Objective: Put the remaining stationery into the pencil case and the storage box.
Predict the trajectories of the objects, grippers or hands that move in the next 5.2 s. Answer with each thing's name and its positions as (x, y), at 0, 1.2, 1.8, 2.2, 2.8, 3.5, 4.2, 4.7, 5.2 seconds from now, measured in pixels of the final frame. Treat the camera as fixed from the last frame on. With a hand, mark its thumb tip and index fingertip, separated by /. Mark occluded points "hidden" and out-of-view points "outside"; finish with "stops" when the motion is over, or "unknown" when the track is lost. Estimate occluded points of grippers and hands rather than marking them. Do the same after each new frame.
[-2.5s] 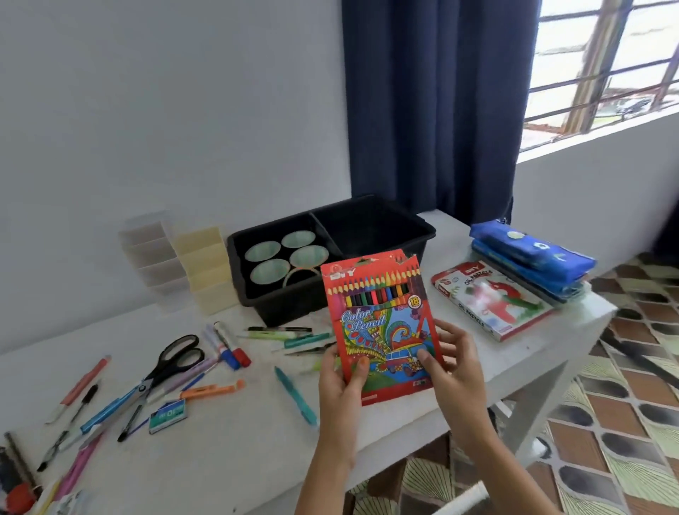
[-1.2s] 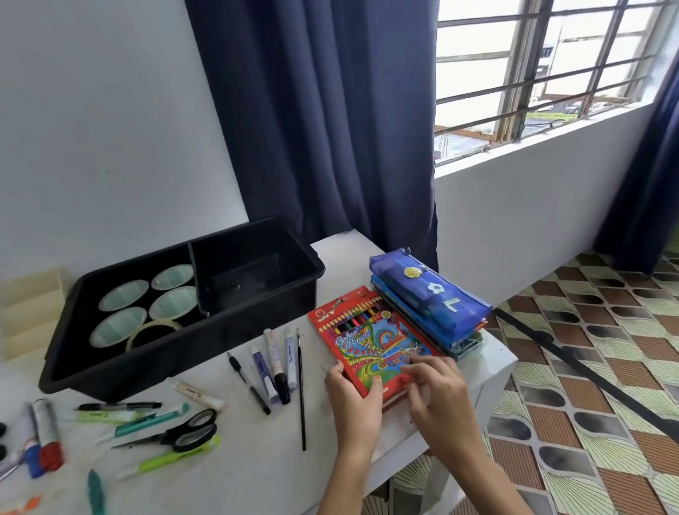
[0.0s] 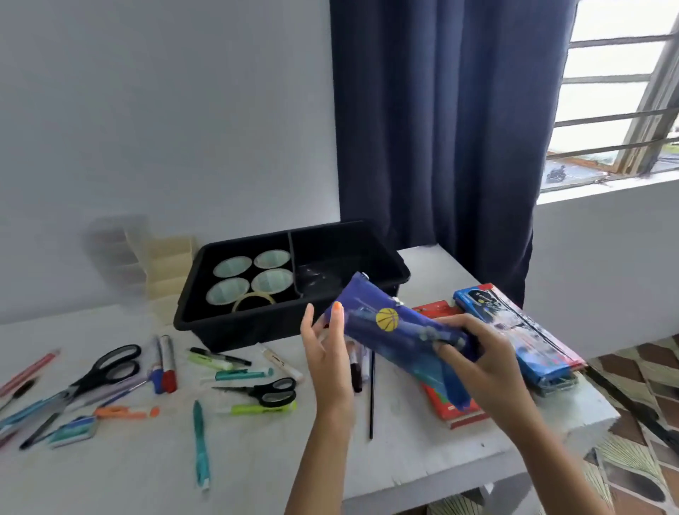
blue mesh pencil case: (403, 338) (83, 498) (37, 504) outside (33, 475) (37, 487) outside outside outside
teal pen: (201, 444) (201, 444) (201, 444) (201, 444) (144, 433) (50, 415) outside outside outside
left hand: (338, 307)/(317, 301) outside outside outside outside outside outside outside outside
right hand: (437, 346)/(431, 330) outside outside outside (115, 423)/(107, 410) (60, 421)/(55, 398) outside outside outside

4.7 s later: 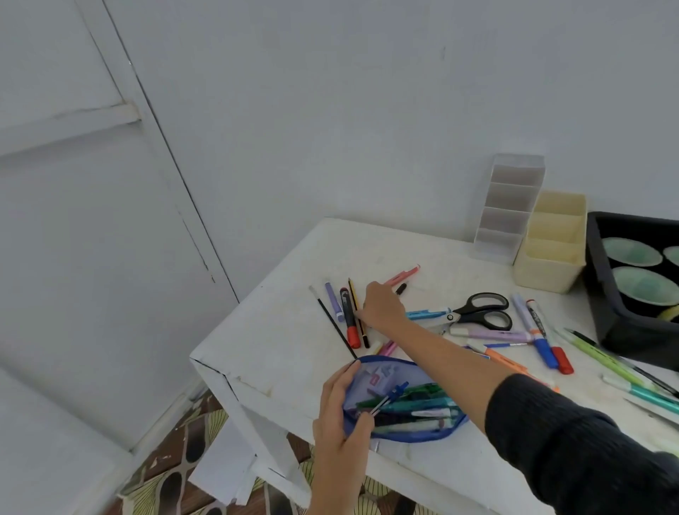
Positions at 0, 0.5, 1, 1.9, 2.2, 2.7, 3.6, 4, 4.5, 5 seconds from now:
blue mesh pencil case: (405, 400) (412, 400) (410, 401) (447, 426) (466, 431) (551, 445) outside outside outside hidden
teal pen: (416, 405) (425, 405) (428, 424) hidden hidden hidden hidden hidden hidden hidden
yellow and black pencil: (359, 312) (388, 266) (403, 401) (420, 414) (438, 418) hidden hidden hidden hidden hidden
left hand: (365, 413)/(364, 366) (364, 409)/(363, 364) (371, 402)/(359, 359) (574, 450)/(573, 422) (598, 448)/(585, 430) (472, 387)/(462, 359) outside outside outside outside
right hand: (366, 309)/(369, 300) (383, 276)/(387, 277) (445, 390)/(427, 364) (545, 449)/(538, 447) (563, 455)/(561, 432) (635, 466)/(636, 456) outside unknown

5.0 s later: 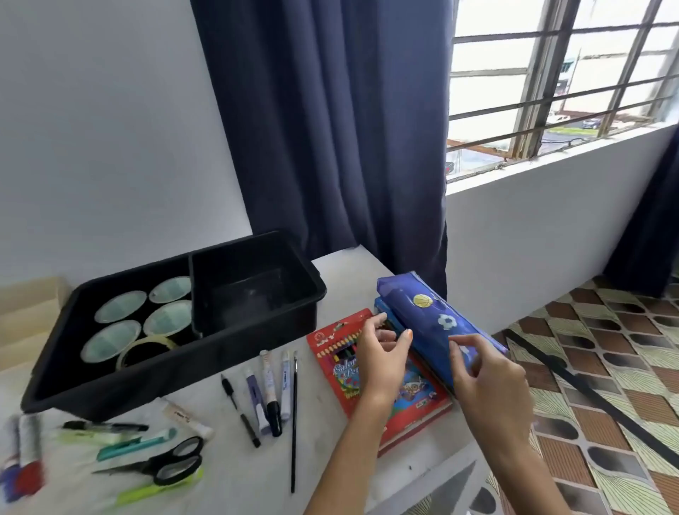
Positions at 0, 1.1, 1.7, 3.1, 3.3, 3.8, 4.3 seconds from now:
white marker with black cap: (271, 393) (271, 398) (298, 462) (73, 513) (58, 505) outside (29, 312)
white marker with blue cap: (11, 464) (11, 464) (11, 464) (2, 465) (5, 463) outside outside
left hand: (408, 330)/(389, 315) (243, 453)/(245, 443) (225, 450)/(227, 441) (26, 500)/(46, 460) (22, 506)/(49, 468) outside outside
right hand: (449, 342)/(452, 339) (278, 419)/(277, 404) (297, 400)/(292, 406) (43, 475)/(44, 472) (22, 469)/(24, 466) outside (15, 311)/(19, 295)

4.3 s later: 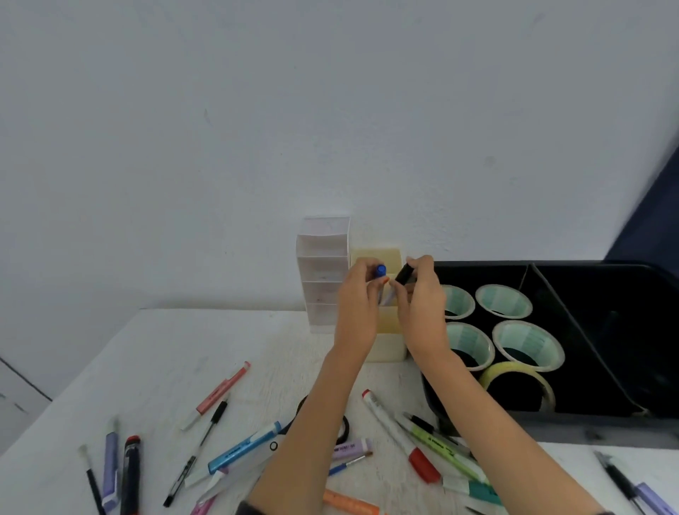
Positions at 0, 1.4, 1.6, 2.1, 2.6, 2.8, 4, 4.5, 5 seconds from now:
white marker with blue cap: (380, 274) (381, 301) stops
white marker with red cap: (401, 436) (385, 460) (332, 462) (269, 489) (326, 403) (382, 318) (386, 295) stops
black marker with red cap: (131, 478) (131, 478) (131, 478) (129, 490) (171, 408) (276, 325) (362, 296) stops
large black and gray scissors: (284, 439) (284, 439) (284, 439) (284, 439) (284, 439) (284, 439) (284, 439) (293, 433) (316, 417)
left hand: (378, 279)/(385, 268) (314, 491)/(321, 458) (226, 507)/(231, 477) outside (175, 420)/(160, 409) (275, 332)/(259, 320) (328, 332)/(328, 298) (257, 433)/(258, 397) (261, 439)/(264, 410)
right hand: (396, 283)/(403, 268) (386, 482)/(388, 455) (326, 487)/(328, 459) (258, 502)/(259, 497) (329, 411)/(332, 403) (389, 319)/(419, 296) (358, 330)/(344, 314) (338, 429)/(331, 397) (357, 399)/(347, 386)

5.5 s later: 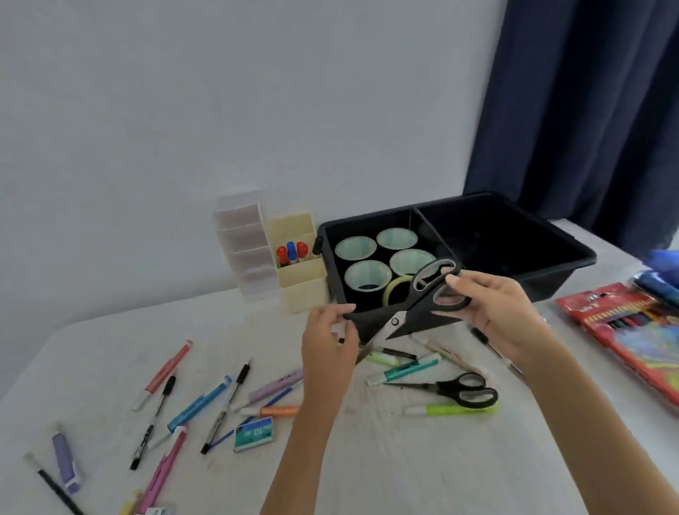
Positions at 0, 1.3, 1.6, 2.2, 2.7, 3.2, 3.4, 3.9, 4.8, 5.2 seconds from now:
large black and gray scissors: (412, 309) (485, 314) (405, 240) (312, 193) (308, 211) stops
small black scissors: (451, 389) (435, 340) (367, 265) (284, 194) (300, 220) (296, 227) stops
clear pen with black grip: (499, 354) (499, 354) (499, 354) hidden hidden hidden hidden (499, 346) (495, 328) (463, 320)
slim black pen: (395, 353) (395, 353) (395, 353) (395, 353) (395, 353) (395, 353) (395, 353) (395, 353) (384, 349) (414, 340)
left hand: (347, 322)/(353, 304) (470, 340)/(449, 337) (389, 271)/(379, 265) (290, 196)/(281, 194) (302, 222)/(295, 219) (299, 215)/(301, 198) (328, 231)/(329, 214) (434, 318)/(449, 306) (404, 346)/(410, 332) (402, 350)/(415, 327)
right hand: (449, 280)/(437, 282) (513, 279)/(497, 289) (435, 207)/(428, 212) (324, 173)/(327, 174) (313, 201)/(311, 201) (337, 209)/(332, 199) (354, 224)/(345, 213) (500, 325)/(488, 319) (511, 307)/(503, 302) (480, 289)/(487, 270)

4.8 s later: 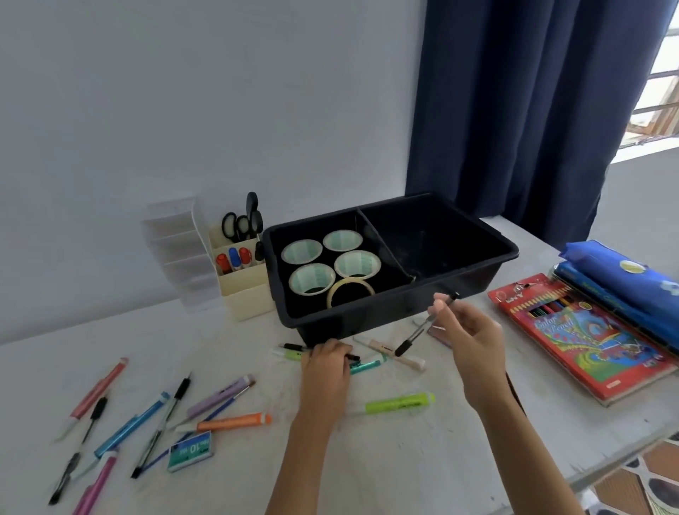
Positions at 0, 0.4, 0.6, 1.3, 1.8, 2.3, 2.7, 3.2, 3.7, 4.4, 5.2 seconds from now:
clear pen with black grip: (425, 325) (394, 318) (365, 304) (246, 251) (262, 273) stops
slim black pen: (321, 353) (346, 342) (322, 308) (207, 255) (245, 272) (254, 276) (260, 279) stops
clear ballpoint pen with black grip: (162, 426) (162, 426) (162, 426) (162, 426) (162, 426) (162, 426) (171, 407) (138, 448) (97, 406) (242, 242) (249, 275)
ballpoint pen with black cap: (78, 450) (78, 450) (78, 450) (78, 450) (78, 450) (78, 450) (78, 450) (85, 444) (68, 431) (203, 270) (246, 280)
left hand: (346, 347)/(353, 334) (341, 352)/(354, 328) (324, 314)/(334, 297) (207, 258)/(211, 243) (246, 281)/(256, 265) (220, 294)/(222, 269) (124, 379)/(125, 352) (62, 478)/(58, 449) (26, 470)/(18, 453) (183, 268)/(182, 251) (243, 287)/(241, 254)
right hand: (437, 304)/(431, 299) (408, 288)/(416, 270) (377, 273)/(384, 252) (252, 246)/(254, 234) (260, 280)/(254, 272) (238, 290)/(225, 272) (158, 388)/(142, 394) (133, 433)/(115, 435) (89, 410)/(63, 407) (243, 232)/(248, 212) (255, 278)/(244, 259)

